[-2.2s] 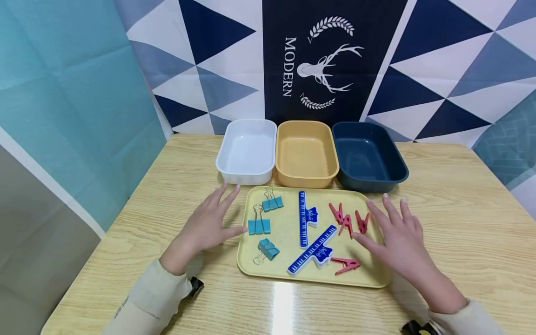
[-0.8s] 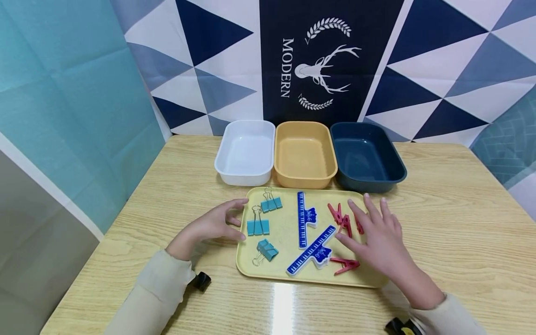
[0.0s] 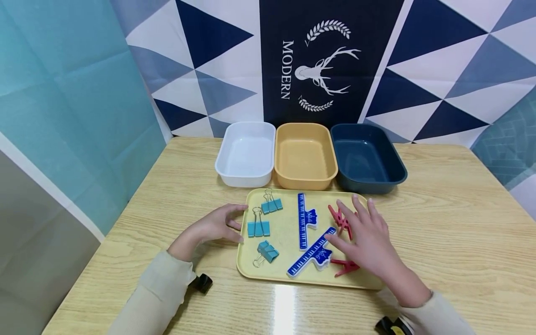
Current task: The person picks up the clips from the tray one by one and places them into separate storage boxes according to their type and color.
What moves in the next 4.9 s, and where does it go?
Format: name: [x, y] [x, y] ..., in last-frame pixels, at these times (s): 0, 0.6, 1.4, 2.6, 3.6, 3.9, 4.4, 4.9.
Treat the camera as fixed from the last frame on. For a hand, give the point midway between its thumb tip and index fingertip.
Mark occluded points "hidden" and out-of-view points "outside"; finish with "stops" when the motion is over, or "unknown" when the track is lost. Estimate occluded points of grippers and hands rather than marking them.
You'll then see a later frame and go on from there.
right hand: [341, 219] [333, 219] [322, 220] unknown

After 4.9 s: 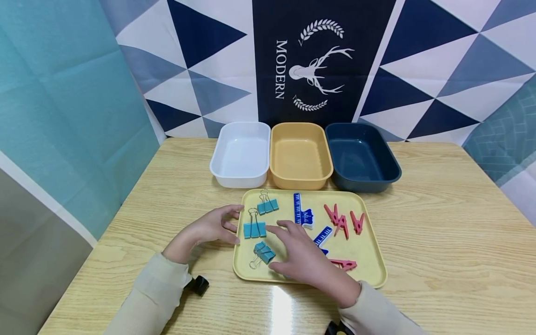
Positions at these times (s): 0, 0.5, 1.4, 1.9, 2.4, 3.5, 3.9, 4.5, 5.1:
teal binder clip: [264, 252] [264, 252] [263, 250] [260, 246] [259, 241] [264, 224] [264, 218] [265, 213] [264, 209]
right hand: [275, 246] [268, 249] [262, 254] [263, 249] [265, 246] [272, 227] [273, 221] [275, 215] [275, 209]

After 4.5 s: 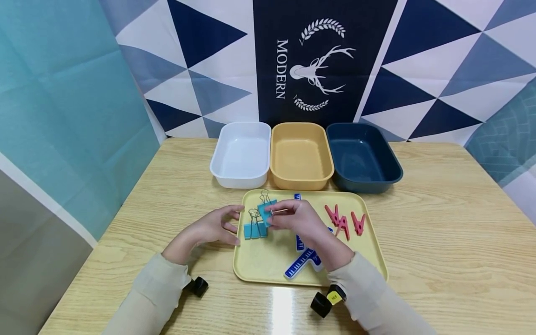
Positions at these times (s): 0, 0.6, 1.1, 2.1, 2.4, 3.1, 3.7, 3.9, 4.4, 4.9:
teal binder clip: [265, 214] [265, 210] [264, 203] [264, 189] [266, 182] [260, 175] [256, 171] [256, 169] [255, 166] [258, 163]
right hand: [276, 215] [276, 210] [274, 202] [274, 186] [275, 180] [269, 173] [266, 169] [265, 167] [264, 164] [267, 159]

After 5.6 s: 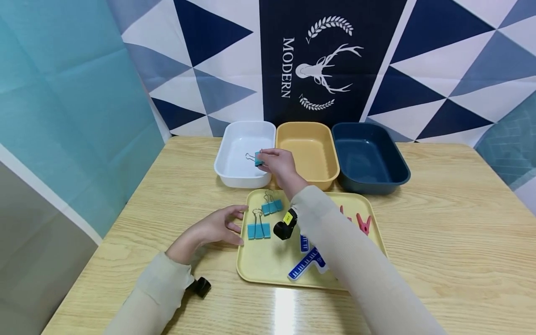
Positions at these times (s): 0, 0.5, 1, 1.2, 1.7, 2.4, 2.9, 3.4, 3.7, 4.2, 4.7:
teal binder clip: [258, 159] [244, 168] stops
right hand: [267, 153] [271, 149] [275, 152] [276, 153] [277, 157] [278, 165] [278, 173] [277, 182] [276, 187] [271, 199] [267, 209]

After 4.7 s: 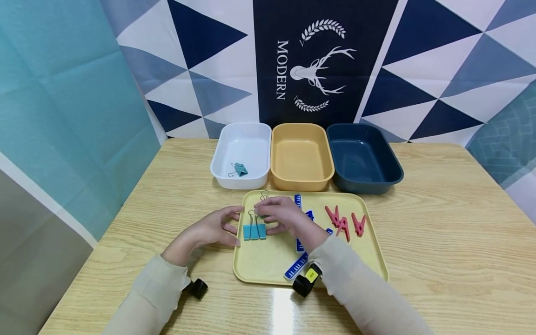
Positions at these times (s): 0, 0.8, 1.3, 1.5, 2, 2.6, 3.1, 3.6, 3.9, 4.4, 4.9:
teal binder clip: [255, 231] [249, 230] [248, 227] [250, 223] [251, 213] [249, 204] [249, 196] [247, 190] [246, 185] [247, 177] [246, 170]
right hand: [263, 210] [260, 214] [260, 211] [261, 207] [265, 198] [265, 190] [265, 182] [265, 177] [265, 174] [266, 168] [265, 161]

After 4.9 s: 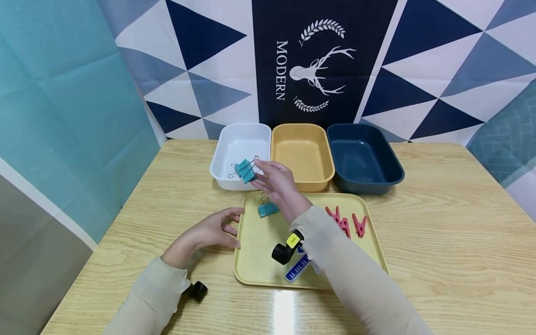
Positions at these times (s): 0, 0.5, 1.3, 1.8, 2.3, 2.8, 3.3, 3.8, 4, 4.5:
teal binder clip: [246, 171] [244, 166] [243, 163] [235, 174] stops
right hand: [265, 162] [263, 156] [259, 153] [261, 150] [270, 151] [274, 156] [273, 163] [274, 170] [274, 173] [279, 180]

